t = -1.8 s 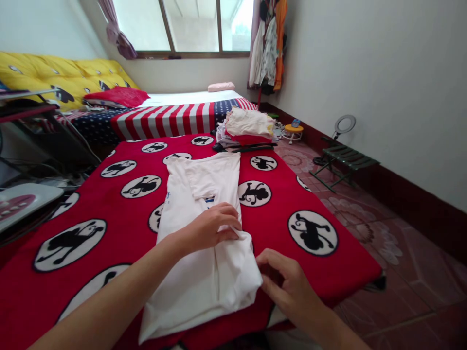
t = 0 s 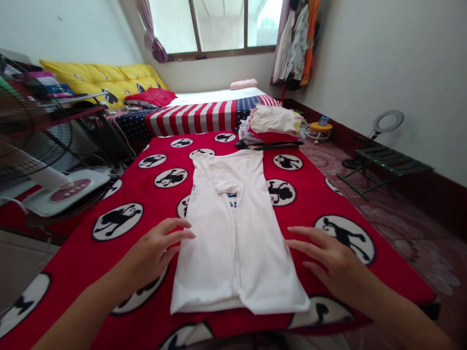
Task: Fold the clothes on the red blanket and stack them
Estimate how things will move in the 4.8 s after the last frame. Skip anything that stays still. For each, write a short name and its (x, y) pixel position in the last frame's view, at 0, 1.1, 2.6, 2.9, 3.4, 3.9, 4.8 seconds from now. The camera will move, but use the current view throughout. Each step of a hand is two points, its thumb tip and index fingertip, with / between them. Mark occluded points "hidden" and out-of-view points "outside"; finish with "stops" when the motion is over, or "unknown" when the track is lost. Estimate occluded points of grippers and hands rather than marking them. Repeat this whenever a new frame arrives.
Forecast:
white T-shirt with blue print: (233, 233) (231, 192) (231, 195) (233, 195) (235, 196) (233, 193) (232, 176)
left hand: (179, 245)/(196, 239) (176, 168)/(189, 174) (203, 196)/(199, 190) (197, 197)/(195, 195) (219, 177)/(212, 166) (206, 170)/(199, 165) (212, 169)/(219, 163)
right hand: (310, 255)/(288, 245) (276, 167)/(270, 174) (265, 194)/(274, 196) (268, 194)/(276, 197) (253, 176)/(257, 165) unknown

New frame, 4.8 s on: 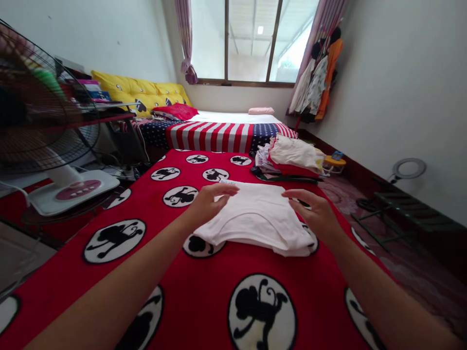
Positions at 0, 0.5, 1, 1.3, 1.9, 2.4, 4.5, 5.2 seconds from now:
white T-shirt with blue print: (255, 219) (255, 219) (249, 218) (246, 216) (247, 180) (269, 235) hidden (285, 149)
left hand: (230, 200)/(237, 193) (247, 230)/(245, 210) (244, 229)/(247, 233) (239, 222)/(242, 227) (191, 195)/(197, 189) (241, 226)/(245, 215) (226, 195)/(231, 194) (226, 194)/(231, 194)
right hand: (290, 204)/(284, 197) (269, 231)/(267, 214) (256, 189)/(258, 181) (260, 189)/(259, 189) (284, 154)/(279, 146) (321, 227)/(318, 215) unknown

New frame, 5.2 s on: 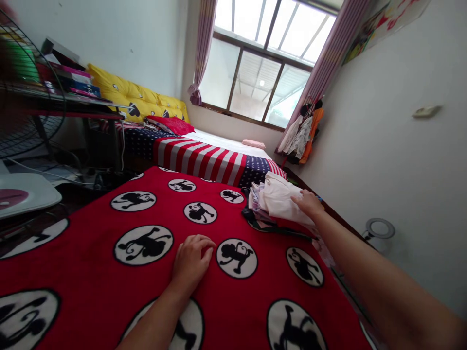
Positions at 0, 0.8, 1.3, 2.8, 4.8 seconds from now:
white T-shirt with blue print: (283, 197) (286, 201) (260, 176) (147, 206) hidden
pink garment with dark trim: hidden hidden hidden (276, 204) (169, 237)
cream garment with yellow trim: hidden hidden hidden (85, 252) (33, 290)
red garment: (288, 225) (286, 227) (254, 207) hidden hidden
lavender garment: hidden hidden (285, 222) (183, 271) (183, 271)
left hand: (210, 248)/(216, 248) (210, 245)/(216, 247) (184, 223)/(174, 211) (171, 223)/(165, 207) unknown
right hand: (292, 196)/(297, 192) (300, 212)/(306, 213) (280, 167)/(289, 165) (295, 192)/(296, 188) (168, 218)/(166, 207)

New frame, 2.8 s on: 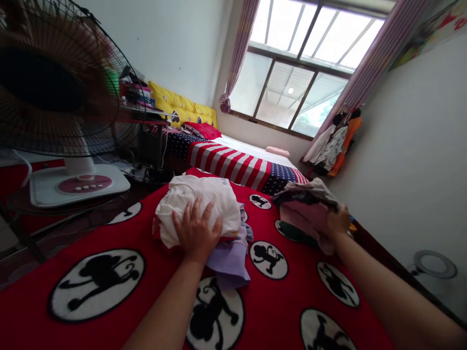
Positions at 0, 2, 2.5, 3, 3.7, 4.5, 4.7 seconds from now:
green shirt with gold print: (296, 234) hidden (211, 196) (235, 218) (235, 217) hidden hidden
pink garment with dark trim: (306, 216) (257, 215) stops
cream garment with yellow trim: (171, 228) (149, 247) hidden hidden hidden hidden hidden
right hand: (330, 206)/(331, 203) (227, 212)/(225, 204) (241, 281)/(238, 277) (236, 295)/(229, 294) stops

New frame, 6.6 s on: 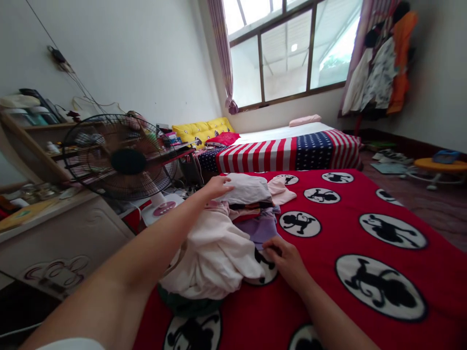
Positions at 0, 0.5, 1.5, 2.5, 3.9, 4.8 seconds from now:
light grey garment: (243, 189) (232, 200) (210, 223) (199, 231) (165, 215) (165, 215)
navy and orange striped garment: (248, 206) (248, 206) (248, 206) hidden (217, 274) (231, 282)
pink garment with dark trim: (279, 191) (279, 191) (279, 191) (279, 191) (252, 137) (219, 245)
right hand: (269, 250)/(263, 250) (268, 249)/(262, 249) (253, 205)/(249, 205) unknown

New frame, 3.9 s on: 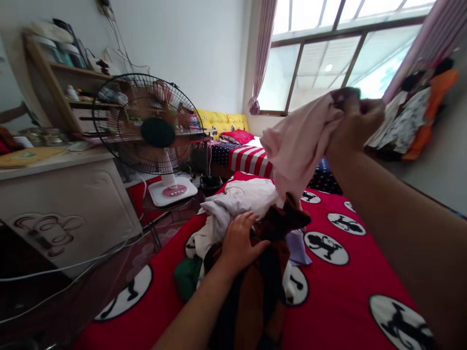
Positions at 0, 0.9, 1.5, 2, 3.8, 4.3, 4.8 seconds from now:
white T-shirt with blue print: (252, 194) (250, 190) (256, 183) (266, 167) (263, 219) (246, 202) (245, 200)
navy and orange striped garment: (252, 282) (272, 298) stops
pink garment with dark trim: (303, 146) (258, 251) (256, 269) stops
cream garment with yellow trim: hidden hidden hidden hidden (310, 173) (270, 220) (270, 229)
red garment: hidden hidden hidden hidden hidden (284, 203) (284, 185)
left hand: (266, 241)/(261, 217) (251, 227)/(251, 223) (244, 225)/(245, 213) (252, 187)/(219, 154) (244, 199)/(238, 185) (245, 201)/(250, 193) (238, 211)/(244, 209)
right hand: (310, 114)/(306, 121) (264, 201)/(267, 201) (293, 127)/(294, 133) (271, 94)/(281, 104) (290, 141)/(291, 138) (268, 174)/(267, 176) (280, 172)/(283, 170)

